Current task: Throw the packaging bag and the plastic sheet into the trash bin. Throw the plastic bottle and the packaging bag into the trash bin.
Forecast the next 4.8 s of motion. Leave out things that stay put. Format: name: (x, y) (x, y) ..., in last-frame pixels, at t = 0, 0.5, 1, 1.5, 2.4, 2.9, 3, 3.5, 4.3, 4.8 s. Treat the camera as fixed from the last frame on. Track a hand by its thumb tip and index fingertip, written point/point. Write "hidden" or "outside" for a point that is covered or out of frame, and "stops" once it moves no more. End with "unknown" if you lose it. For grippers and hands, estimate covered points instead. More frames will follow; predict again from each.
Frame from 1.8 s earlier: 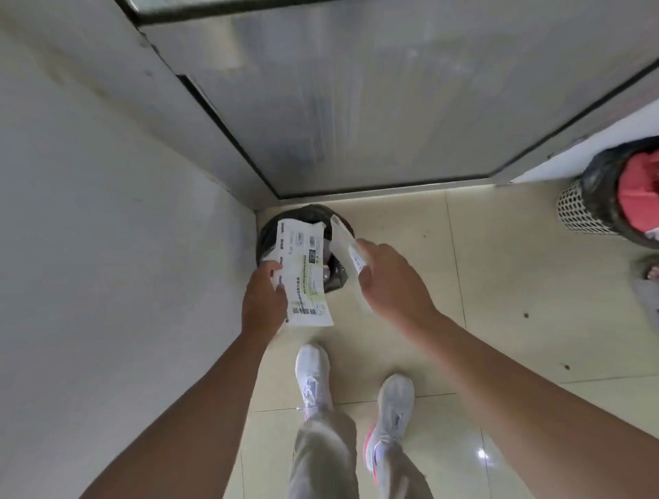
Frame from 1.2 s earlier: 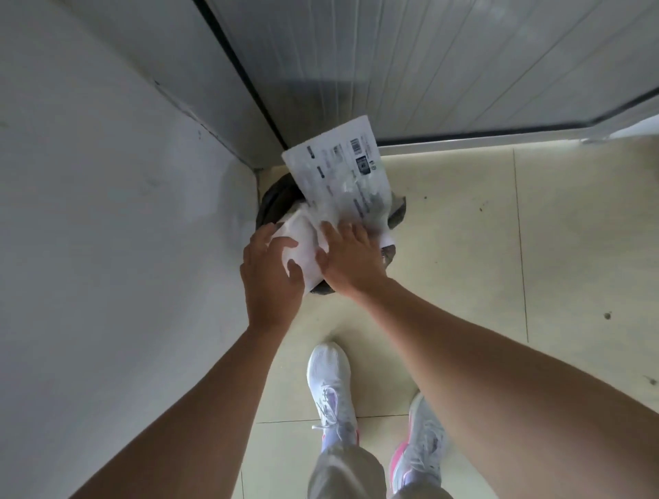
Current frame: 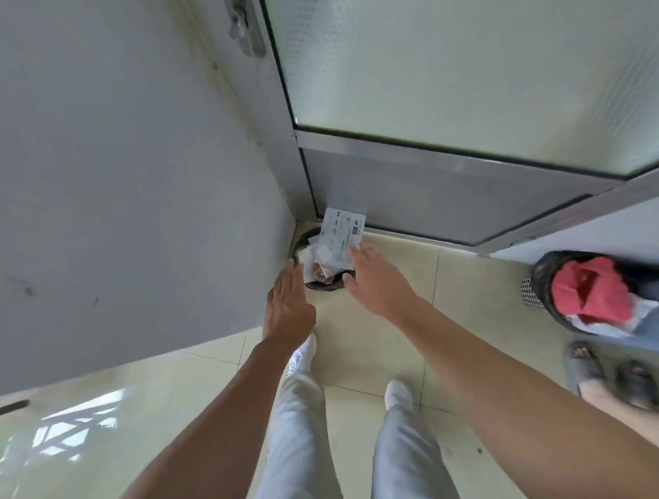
left hand: (296, 310)/(299, 269) outside outside outside outside outside outside outside outside outside
right hand: (346, 271)/(352, 244) outside/(151, 477) outside outside outside outside outside outside outside outside

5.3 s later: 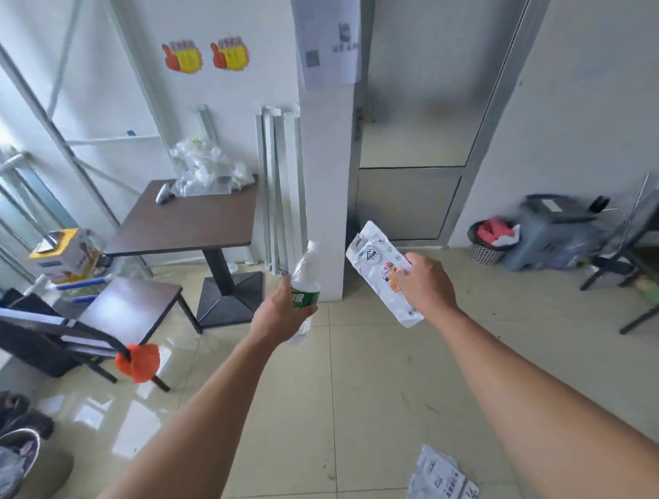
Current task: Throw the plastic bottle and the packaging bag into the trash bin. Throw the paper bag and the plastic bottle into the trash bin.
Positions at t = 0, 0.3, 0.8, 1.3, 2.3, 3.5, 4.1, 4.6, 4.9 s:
green-label plastic bottle: (304, 291) (356, 264) (383, 234) (380, 197) (369, 201) (371, 207) (371, 207) hidden hidden
white snack pouch with orange picture: (384, 273) (447, 262) (456, 234) (438, 199) (386, 217) (376, 243) (376, 243) (376, 243) hidden
left hand: (314, 304)/(297, 283) (366, 276)/(350, 258) (393, 242)/(378, 232) (386, 204)/(380, 198) (375, 206)/(366, 207) (376, 228)/(361, 230) (387, 186)/(368, 180) (406, 186)/(385, 181) (461, 245)/(458, 256)
right hand: (401, 271)/(414, 279) (467, 259)/(478, 266) (469, 226)/(478, 231) (449, 192)/(451, 184) (399, 215)/(399, 216) (389, 225)/(385, 223) (393, 176)/(383, 170) (398, 161)/(380, 155) (420, 197)/(403, 197)

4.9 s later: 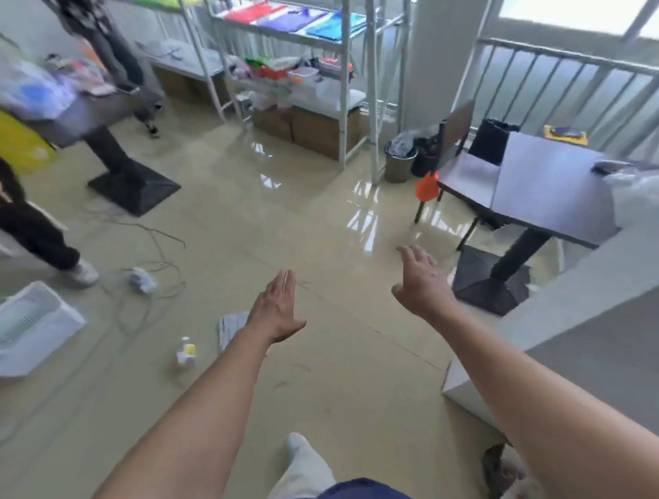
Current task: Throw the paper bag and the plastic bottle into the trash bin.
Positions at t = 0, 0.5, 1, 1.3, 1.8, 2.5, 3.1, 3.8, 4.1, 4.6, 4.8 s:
large white bag with Chinese lettering: (233, 330) (233, 330) (233, 330) (233, 330) (233, 330) (233, 330) (233, 330) (233, 330) (239, 337) (229, 324) (231, 313)
small yellow-label plastic bottle: (186, 352) (186, 352) (186, 352) (186, 352) (186, 352) (186, 352) (186, 352) (186, 352) (190, 347) (205, 337) (205, 327)
left hand: (307, 315)/(288, 267) (186, 284)/(162, 252) (178, 211)/(155, 190) (161, 168)/(140, 153) (103, 157)/(75, 154) (112, 188)/(93, 206) (196, 254)/(201, 276) (244, 334)/(266, 335) (249, 335)/(261, 335) (240, 325)/(249, 336) (239, 310)/(241, 319)
right hand: (400, 286)/(401, 245) (248, 236)/(242, 210) (228, 174)/(220, 156) (196, 137)/(187, 124) (119, 124)/(96, 116) (69, 175)/(39, 187) (135, 262)/(124, 283) (193, 343)/(182, 364) (197, 345)/(189, 365) (211, 332)/(202, 357) (212, 321)/(202, 347)

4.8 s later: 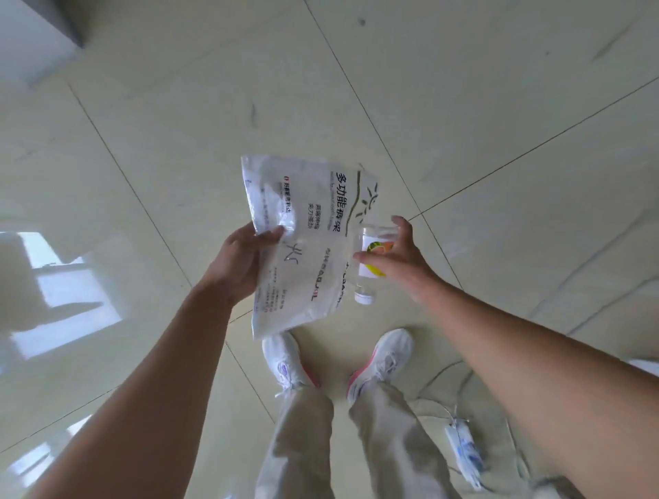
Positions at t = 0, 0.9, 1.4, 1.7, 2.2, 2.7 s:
large white bag with Chinese lettering: (306, 243) hidden hidden outside outside outside
small yellow-label plastic bottle: (374, 257) hidden hidden hidden outside outside

